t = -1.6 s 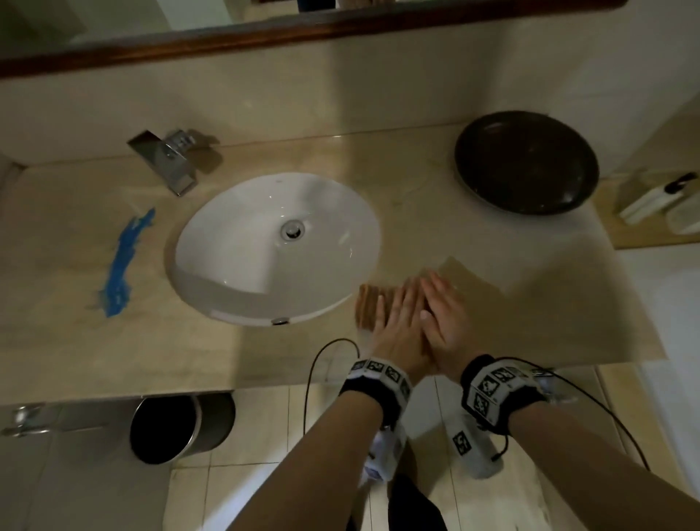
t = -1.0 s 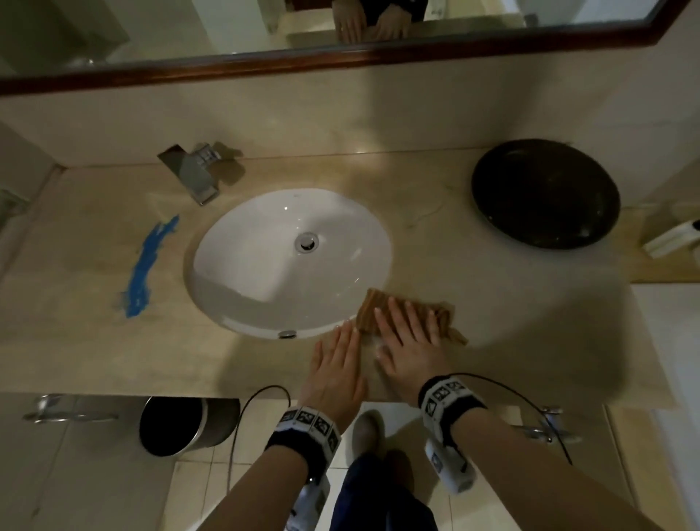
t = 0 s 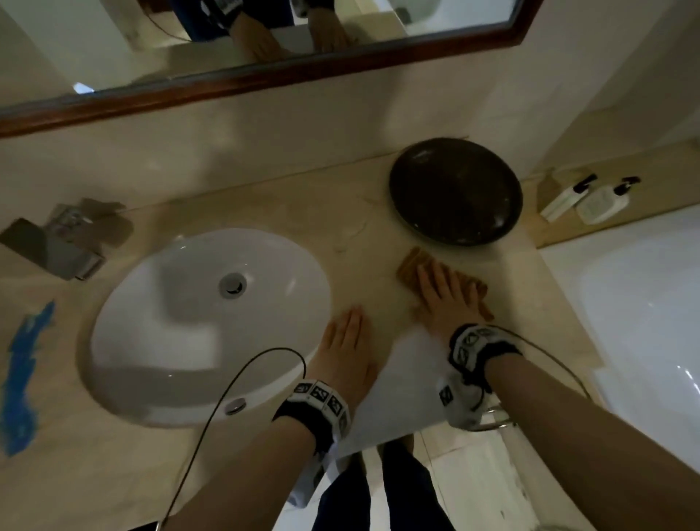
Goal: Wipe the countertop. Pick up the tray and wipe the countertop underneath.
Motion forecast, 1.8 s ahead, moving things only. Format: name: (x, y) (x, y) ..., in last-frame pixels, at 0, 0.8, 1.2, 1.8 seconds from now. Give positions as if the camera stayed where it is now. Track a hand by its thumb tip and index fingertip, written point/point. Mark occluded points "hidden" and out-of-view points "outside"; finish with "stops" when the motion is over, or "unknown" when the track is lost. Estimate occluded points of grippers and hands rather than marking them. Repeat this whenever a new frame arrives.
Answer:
brown striped cloth: (443, 284) (511, 300) (482, 284) (477, 262)
dark round tray: (455, 192) (455, 192) (450, 191) (468, 172)
left hand: (375, 360)/(362, 313) (402, 277)/(399, 260) (420, 209)/(409, 224) (433, 194)/(431, 196)
right hand: (411, 302)/(421, 270) (477, 310)/(491, 280) (453, 313)/(454, 283) (445, 286)/(448, 258)

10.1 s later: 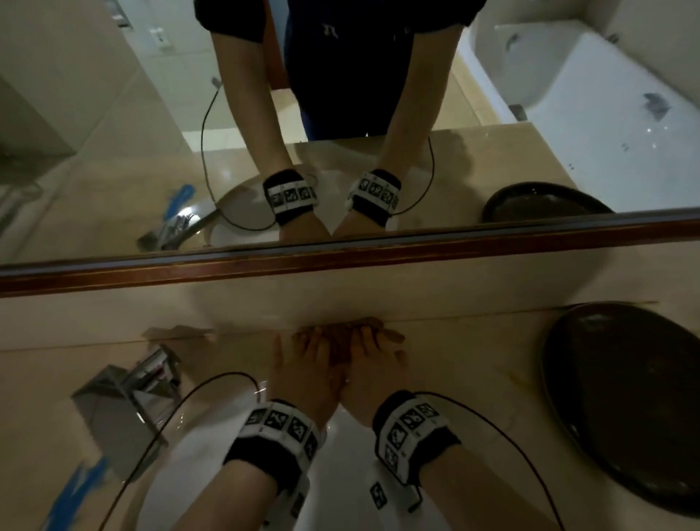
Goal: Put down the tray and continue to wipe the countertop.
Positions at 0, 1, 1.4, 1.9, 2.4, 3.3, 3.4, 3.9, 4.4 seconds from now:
brown striped cloth: (340, 340) (405, 338) (403, 338) (447, 431) (494, 470) (359, 344) (353, 345) (439, 421) outside
left hand: (337, 364)/(328, 337) (411, 364)/(393, 330) (404, 369)/(392, 329) (460, 480)/(431, 461) outside/(480, 458) (353, 381)/(341, 337) (349, 382)/(336, 339) (435, 462)/(424, 401) outside

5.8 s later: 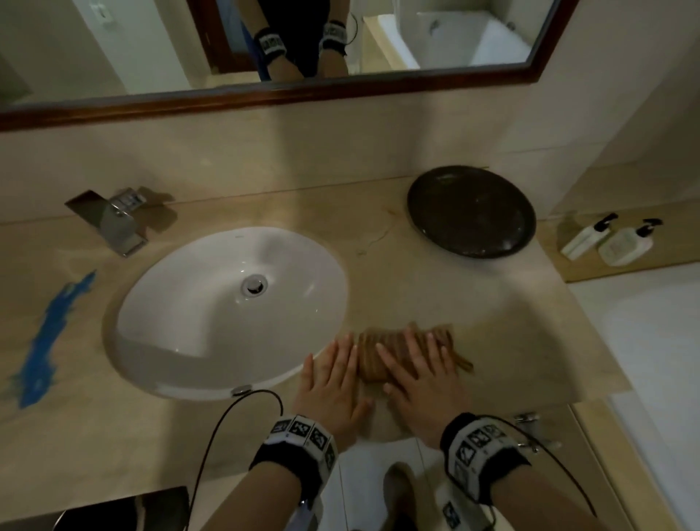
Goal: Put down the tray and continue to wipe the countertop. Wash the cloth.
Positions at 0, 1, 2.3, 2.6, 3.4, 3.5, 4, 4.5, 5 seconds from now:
brown striped cloth: (406, 353) (392, 315) (356, 380) (355, 312) (363, 256) (355, 258) (275, 283) (253, 289) (252, 299)
left hand: (372, 393)/(356, 345) (365, 398)/(355, 340) (236, 437)/(214, 404) (245, 445)/(226, 409) (321, 396)/(341, 345) (321, 402)/(338, 354) (236, 289)/(241, 288) (228, 273)/(236, 274) (234, 273)/(242, 258)
right hand: (387, 372)/(384, 341) (374, 336)/(369, 307) (334, 410)/(333, 385) (323, 329)/(338, 295) (341, 284)/(350, 239) (344, 282)/(342, 241) (287, 278)/(282, 272) (272, 284)/(268, 264) (260, 277)/(253, 285)

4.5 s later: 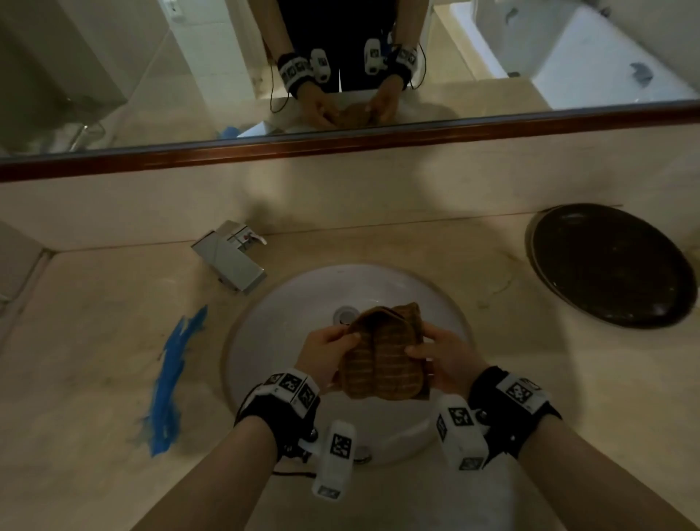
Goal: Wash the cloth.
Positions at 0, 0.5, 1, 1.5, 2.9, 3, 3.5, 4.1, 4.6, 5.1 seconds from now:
brown striped cloth: (383, 354) (385, 368) (384, 367) (374, 379) (380, 327) (378, 334) (388, 342) (371, 352) (356, 345) (404, 286)
left hand: (358, 335)/(366, 336) (366, 337)/(370, 317) (327, 358)/(318, 352) (324, 403)/(321, 414) (349, 341)/(351, 298) (346, 330)/(348, 304) (357, 318)/(360, 313) (352, 369)/(347, 320) (340, 343)/(333, 349) (420, 305)/(411, 307)
right hand: (403, 348)/(393, 322) (397, 345)/(383, 349) (416, 349)/(403, 337) (395, 371)/(391, 352) (409, 338)/(392, 300) (407, 328)/(392, 308) (402, 291)/(401, 307) (401, 357)/(380, 304) (376, 321)/(369, 317) (393, 276)/(390, 291)

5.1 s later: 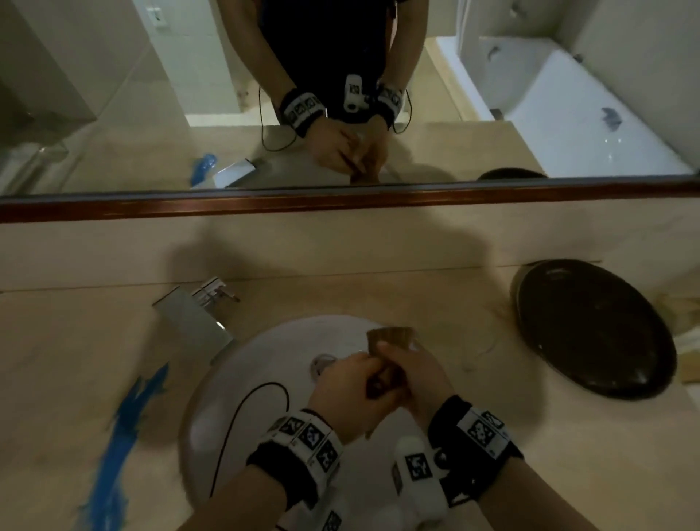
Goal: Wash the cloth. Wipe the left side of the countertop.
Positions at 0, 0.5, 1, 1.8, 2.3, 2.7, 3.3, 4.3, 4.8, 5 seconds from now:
brown striped cloth: (388, 359) (443, 287) (357, 292) (269, 287) (260, 364) (256, 381) (108, 458) (58, 423) (65, 416) (64, 399)
left hand: (405, 385)/(396, 385) (281, 365)/(256, 316) (283, 370)/(258, 316) (239, 412)/(220, 371) (247, 442)/(237, 398) (235, 429)/(219, 394) (93, 451)/(104, 431) (46, 416)/(58, 392) (52, 476)/(43, 430) (59, 458)/(48, 414)
right hand: (377, 346)/(373, 360) (444, 299)/(443, 288) (340, 312)/(336, 275) (241, 298)/(236, 292) (260, 366)/(243, 361) (259, 357)/(244, 356) (112, 436)/(91, 412) (52, 404)/(40, 391) (41, 472)/(47, 420) (37, 452)/(36, 403)

